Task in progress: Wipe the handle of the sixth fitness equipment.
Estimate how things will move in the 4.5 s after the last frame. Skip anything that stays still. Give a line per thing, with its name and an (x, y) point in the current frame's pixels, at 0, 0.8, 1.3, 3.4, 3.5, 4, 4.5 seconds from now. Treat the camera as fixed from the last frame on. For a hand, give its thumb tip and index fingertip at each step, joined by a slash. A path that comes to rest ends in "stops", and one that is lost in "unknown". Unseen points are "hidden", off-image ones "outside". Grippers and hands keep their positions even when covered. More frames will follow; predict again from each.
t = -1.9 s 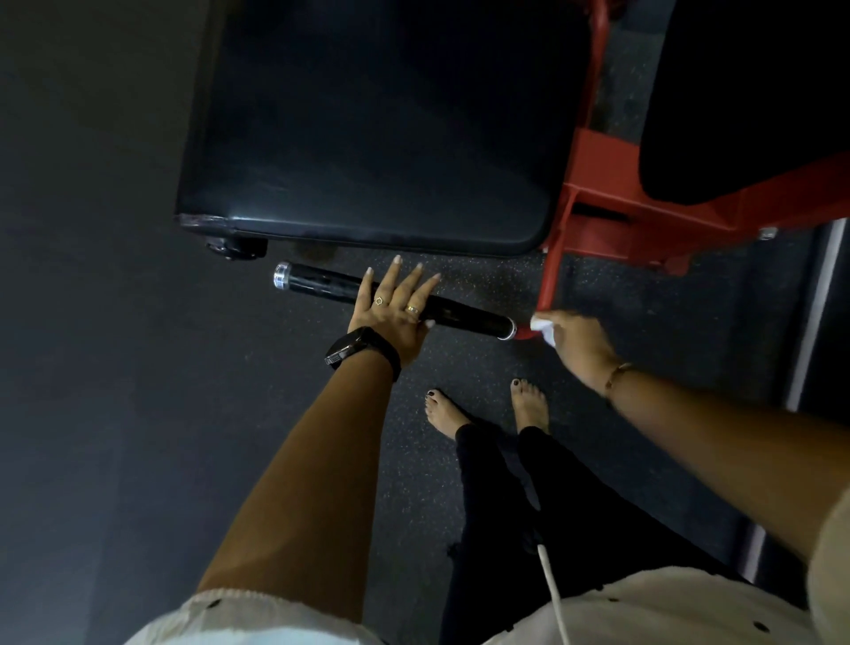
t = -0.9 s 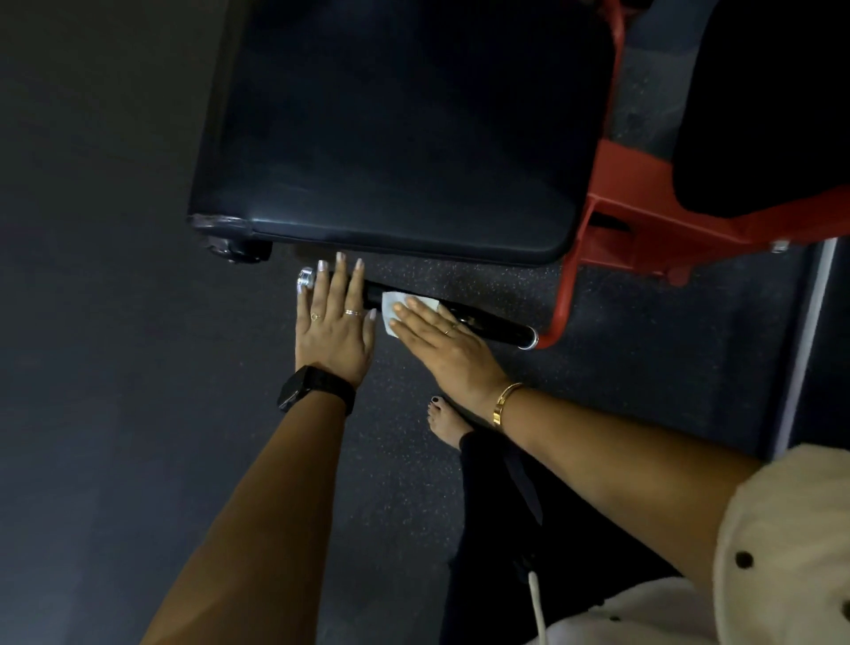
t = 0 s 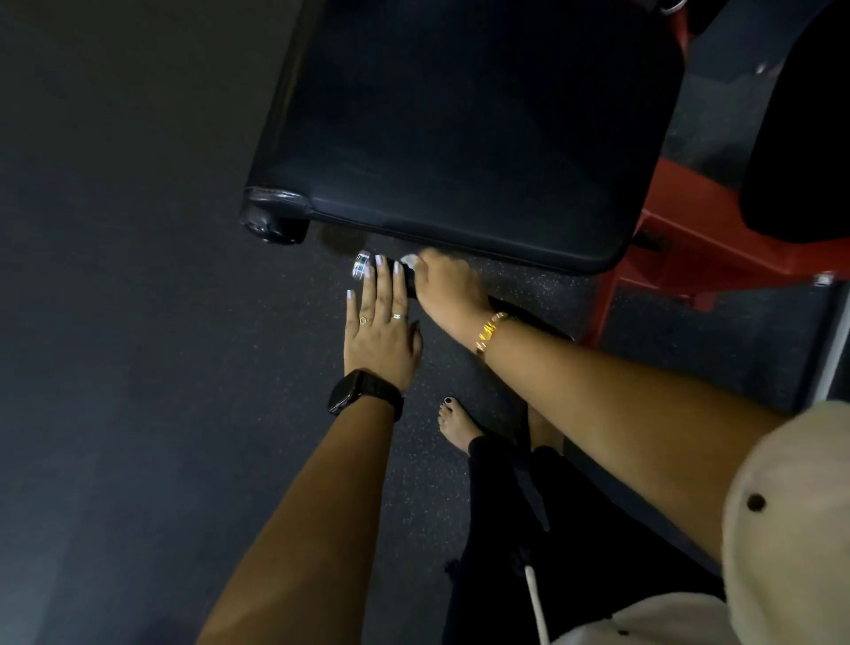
white cleaning wipe: (412, 263) (416, 287) (371, 271) hidden hidden (542, 315) (540, 344)
left hand: (412, 319)/(385, 263) (380, 308)/(354, 254) (312, 262)/(338, 246) (516, 330)/(507, 284) (524, 333)/(516, 286) (527, 336)/(521, 288) (531, 310)/(518, 292)
right hand: (417, 257)/(422, 268) (462, 298)/(419, 280) (399, 280)/(368, 250) unknown

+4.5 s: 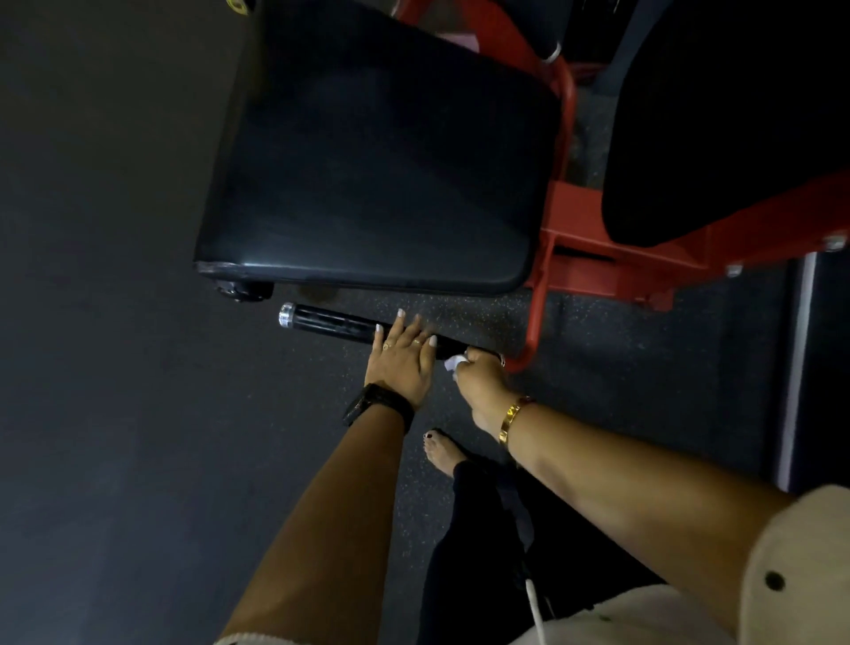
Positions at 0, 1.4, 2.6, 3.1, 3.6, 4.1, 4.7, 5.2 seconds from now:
white cleaning wipe: (454, 363) (375, 105) outside outside outside outside outside outside
left hand: (431, 335)/(428, 320) (321, 82)/(329, 90) outside outside outside outside outside outside
right hand: (460, 360)/(449, 352) outside/(369, 70) outside outside outside outside outside outside

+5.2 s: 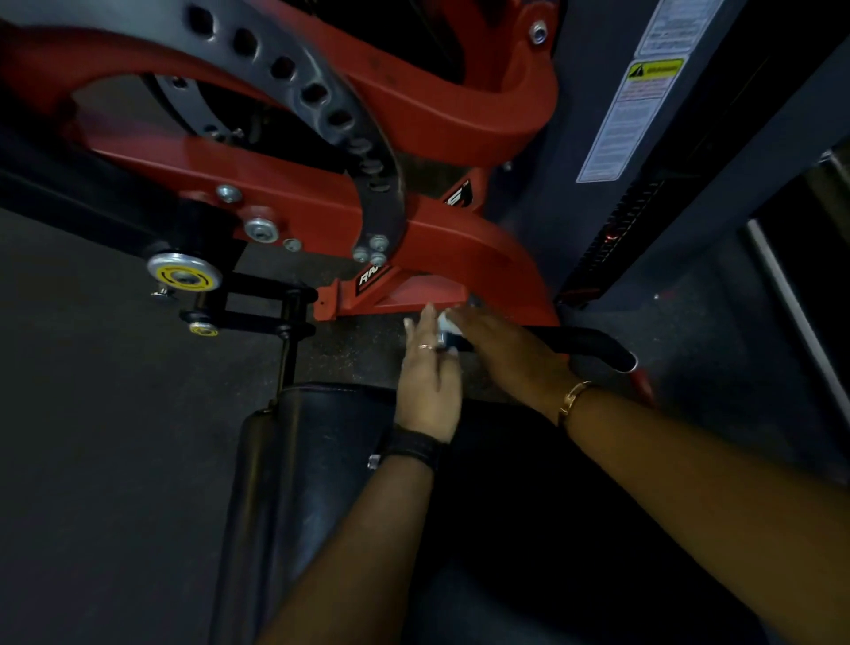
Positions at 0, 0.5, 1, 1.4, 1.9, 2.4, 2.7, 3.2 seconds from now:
white cleaning wipe: (449, 323) (475, 332) (521, 333) (520, 324) (565, 327) (591, 335) (591, 343) (622, 344)
left hand: (444, 352)/(430, 306) (464, 375)/(453, 312) (513, 376)/(500, 321) (509, 377)/(492, 318) (507, 381)/(497, 318) (534, 381)/(506, 319) (553, 381)/(552, 324) (553, 379)/(554, 321)
right hand: (463, 341)/(446, 323) (494, 348)/(480, 319) (528, 364)/(530, 330) (541, 359)/(520, 328) (588, 352)/(567, 324) (605, 360)/(595, 326) (600, 379)/(586, 344) (627, 366)/(624, 340)

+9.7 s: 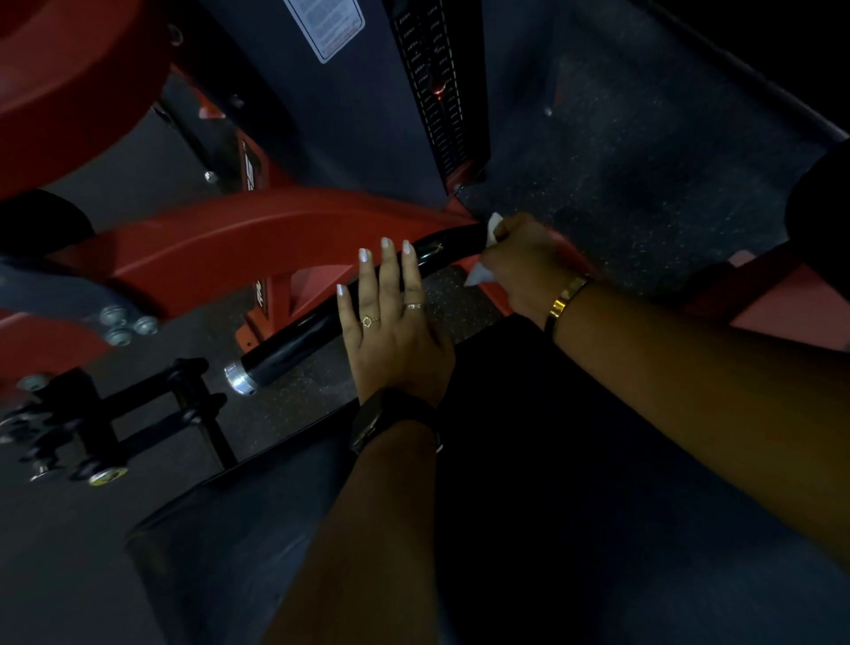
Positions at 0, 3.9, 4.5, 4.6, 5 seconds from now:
white cleaning wipe: (489, 250) (422, 238) (466, 222) (442, 238) (365, 275)
left hand: (420, 315)/(398, 245) (344, 330)/(291, 292) (364, 326)/(329, 281) (366, 327)/(330, 281) (374, 330)/(333, 280)
right hand: (491, 244)/(488, 247) (435, 243)/(412, 216) (471, 256)/(458, 225) (448, 279)/(432, 241) (386, 326)/(361, 292)

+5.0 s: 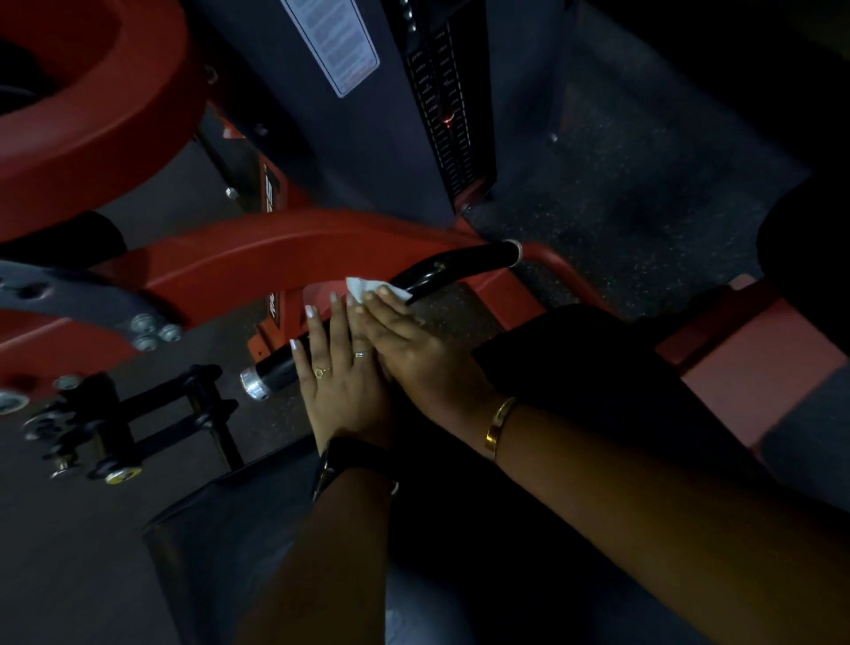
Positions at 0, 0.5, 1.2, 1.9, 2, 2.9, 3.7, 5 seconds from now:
white cleaning wipe: (372, 291) (418, 274) (496, 242) (270, 349) (250, 359) (308, 435) hidden hidden
left hand: (378, 342)/(343, 295) (415, 316)/(369, 287) (433, 328)/(404, 273) (231, 384)/(235, 359) (212, 395)/(241, 363) (232, 427)/(311, 402) unknown
right hand: (390, 339)/(368, 307) (459, 294)/(439, 267) (495, 245)/(490, 252) (273, 367)/(244, 344) (245, 379)/(223, 367) (323, 408)/(303, 407) unknown

